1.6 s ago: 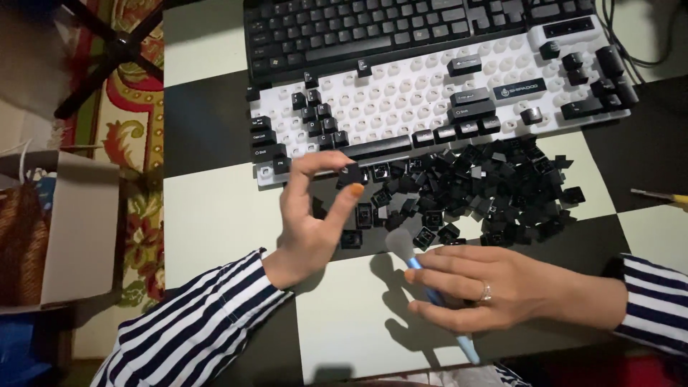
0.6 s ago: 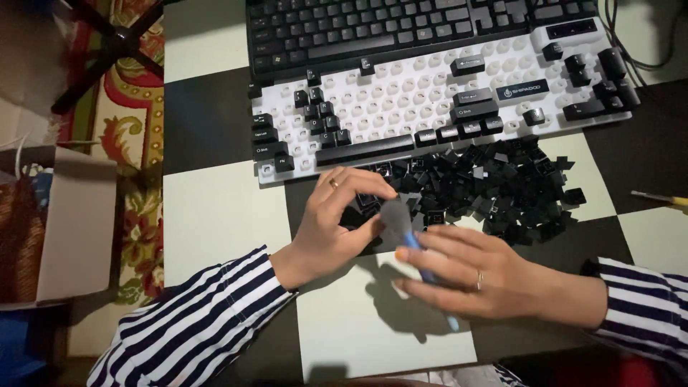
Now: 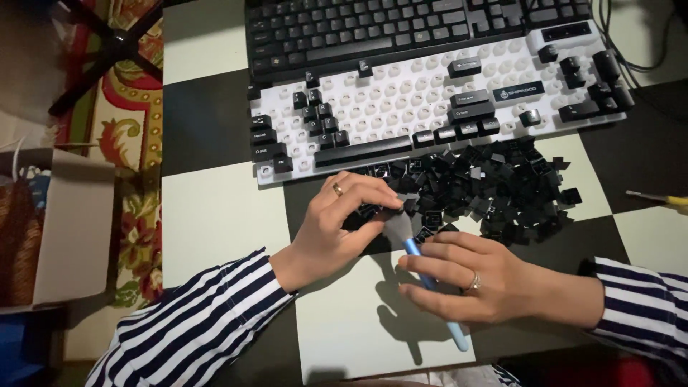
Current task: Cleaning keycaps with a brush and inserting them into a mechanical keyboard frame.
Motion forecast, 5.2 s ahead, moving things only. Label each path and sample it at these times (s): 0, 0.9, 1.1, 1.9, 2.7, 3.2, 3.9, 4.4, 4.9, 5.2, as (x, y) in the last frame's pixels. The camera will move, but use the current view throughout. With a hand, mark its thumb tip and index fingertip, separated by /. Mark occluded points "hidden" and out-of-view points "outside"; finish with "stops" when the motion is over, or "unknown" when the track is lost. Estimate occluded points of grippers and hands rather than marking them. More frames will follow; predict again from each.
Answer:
blue-handled makeup brush: (428, 282) (438, 278) (436, 276) (433, 274) (424, 288) (429, 288) (434, 282) (440, 280) stops
black Q keycap: (388, 213) (395, 219) (395, 219) (399, 215) (396, 218) (395, 221) (394, 221) (401, 222) (400, 217) (400, 212)
left hand: (383, 219)/(391, 203) (391, 229)/(398, 209) (393, 230)/(400, 209) (395, 229)/(400, 205) (389, 229)/(403, 211) (392, 232)/(404, 213) (394, 232)/(406, 209) (396, 234)/(405, 212) (396, 230)/(405, 202) (390, 224)/(401, 193)
right hand: (426, 292)/(408, 283) (430, 283)/(412, 289) (427, 284)/(410, 290) (430, 280)/(408, 287) (427, 293)/(408, 299) (429, 293)/(408, 298) (427, 293)/(413, 294) (427, 287)/(413, 291) (433, 285)/(420, 284) (434, 285)/(418, 283)

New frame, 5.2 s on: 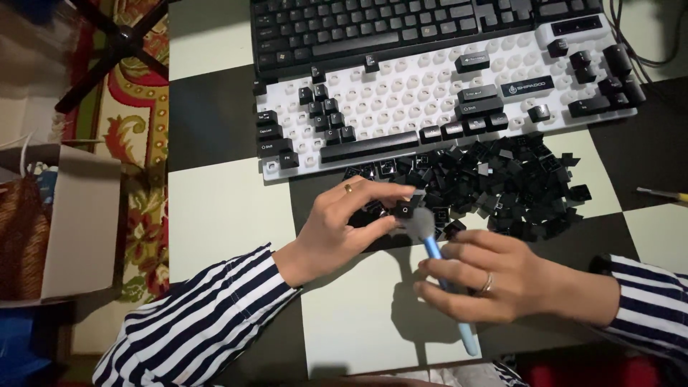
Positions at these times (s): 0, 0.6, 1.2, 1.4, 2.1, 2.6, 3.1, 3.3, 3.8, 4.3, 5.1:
blue-handled makeup brush: (446, 279) (458, 274) (438, 238) (422, 230) (340, 112) (306, 107) (305, 112) (306, 98) (448, 205) (467, 253) (471, 265)
black Q keycap: (404, 210) (405, 216) (394, 220) (379, 216) (302, 116) (279, 115) (284, 118) stops
left hand: (394, 222)/(405, 191) (395, 229)/(404, 201) (377, 233)/(376, 220) (364, 227)/(358, 217) (307, 196)/(249, 119) (307, 197)/(249, 119) (308, 199)/(248, 119) (308, 197)/(250, 118) (363, 239)/(358, 190) (397, 234)/(406, 218) (405, 238)/(405, 215)
right hand: (438, 284)/(422, 282) (437, 280)/(426, 276) (424, 239)/(404, 205) (408, 236)/(390, 201) (319, 134)/(314, 109) (291, 126)/(285, 104) (289, 133)/(288, 109) (290, 121)/(282, 90) (421, 209)/(406, 165) (444, 242)/(432, 215) (445, 252)/(437, 227)

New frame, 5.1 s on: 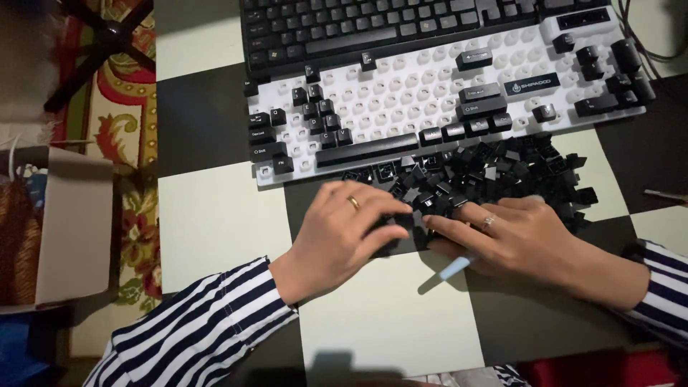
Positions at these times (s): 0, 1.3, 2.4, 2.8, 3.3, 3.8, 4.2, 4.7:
blue-handled makeup brush: (469, 259) (457, 286) (454, 282) (456, 282) (458, 286) (459, 286) (456, 283) (451, 277)
left hand: (401, 234)/(401, 210) (401, 243)/(410, 224) (399, 240)/(408, 220) (402, 245)/(410, 224) (399, 244)/(409, 225) (398, 243)/(410, 228) (396, 241)/(409, 226) (392, 236)/(403, 218)
right hand: (442, 247)/(434, 222) (437, 284)/(414, 285) (439, 282)/(422, 288) (439, 289)/(424, 287) (435, 292)/(422, 282) (437, 286)/(424, 284) (438, 286)/(425, 285) (439, 279)/(423, 278)

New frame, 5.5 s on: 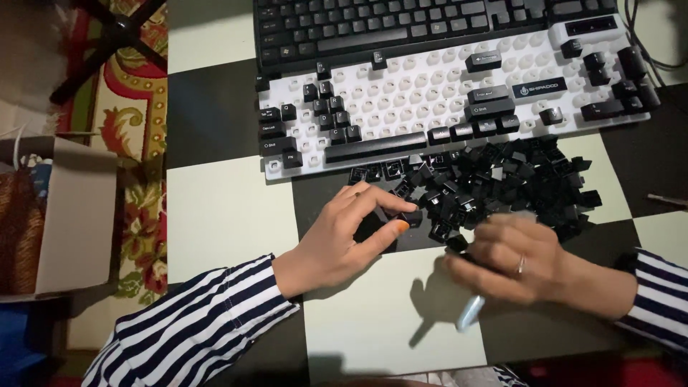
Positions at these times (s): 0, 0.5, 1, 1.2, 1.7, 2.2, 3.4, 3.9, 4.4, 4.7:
blue-handled makeup brush: (482, 290) (441, 236) (354, 181) (338, 166) (333, 164) (445, 191) (498, 218) (442, 226) (457, 235) (465, 251)
black Alt keycap: (411, 217) (396, 208) (319, 169) (307, 163) (308, 161) (309, 154) stops
pile of black keycaps: (491, 190) (491, 190) (491, 190) (491, 190) (491, 190) (491, 190) (465, 194) (441, 191) stops
left hand: (400, 230)/(407, 212) (383, 219)/(379, 202) (278, 188)/(278, 146) (268, 191)/(270, 152) (279, 196)/(279, 156) (341, 226)/(344, 185) (448, 274)/(431, 168) (422, 267)/(407, 184) (403, 235)/(409, 198) (411, 224)/(411, 203)
right hand: (453, 267)/(447, 257) (413, 226)/(405, 195) (347, 192)/(325, 154) (331, 182)/(316, 147) (325, 181)/(315, 148) (426, 210)/(407, 145) (477, 223)/(455, 192) (437, 235)/(409, 205) (435, 235)/(421, 217) (436, 244)/(426, 230)

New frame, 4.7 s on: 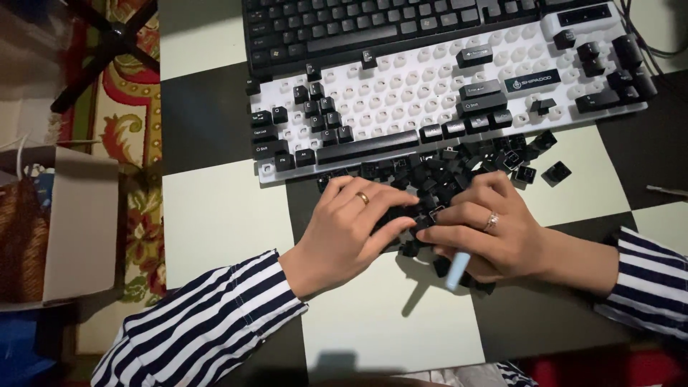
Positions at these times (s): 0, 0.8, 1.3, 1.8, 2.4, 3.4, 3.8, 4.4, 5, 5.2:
blue-handled makeup brush: (464, 252) (455, 252) (450, 250) (454, 244) (455, 245) (442, 240) (448, 246) stops
small black keycap: (406, 212) (388, 195) (381, 195) (392, 189) hidden hidden hidden hidden hidden hidden
small black keycap: hidden hidden hidden hidden hidden (386, 189) (382, 203) hidden hidden hidden
left hand: (408, 226)/(408, 204) (390, 206)/(395, 183) (369, 190)/(375, 188) (388, 203)/(390, 185) (387, 227)/(395, 198) (379, 191)/(394, 183) (362, 204)/(377, 185) (366, 214)/(365, 184) (378, 210)/(378, 190) (386, 208)/(393, 184)
right hand: (435, 245)/(424, 232) (427, 263)/(424, 260) (434, 258)/(421, 260) (435, 257)/(423, 256) (437, 252)/(424, 254) (431, 259)/(418, 255) (435, 257)/(420, 260) stops

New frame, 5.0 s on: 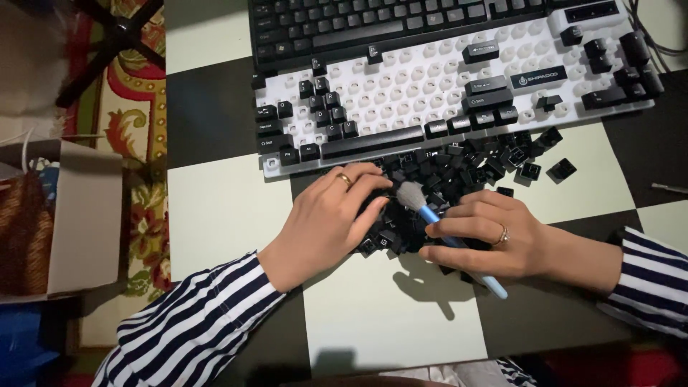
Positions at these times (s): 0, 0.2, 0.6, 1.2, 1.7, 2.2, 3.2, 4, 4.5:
blue-handled makeup brush: (451, 240) (449, 242) (455, 240) (460, 241) (461, 243) (459, 241) (447, 250) (443, 257) (447, 248)
small black keycap: hidden hidden hidden hidden hidden (399, 185) (386, 194) stops
left hand: (381, 206)/(381, 185) (389, 204)/(396, 180) (394, 206)/(403, 178) (394, 209)/(404, 177) (389, 196)/(400, 168) (382, 201)/(404, 170) (394, 212)/(407, 173) (385, 209)/(401, 172) (391, 212)/(405, 177)
right hand: (443, 250)/(423, 250) (441, 251)/(422, 250) (448, 248)/(427, 248) (445, 247)/(431, 243) (443, 244)/(433, 242) (442, 248)/(432, 243) (438, 264)/(426, 255) (433, 268)/(426, 266) (437, 255)/(424, 267)

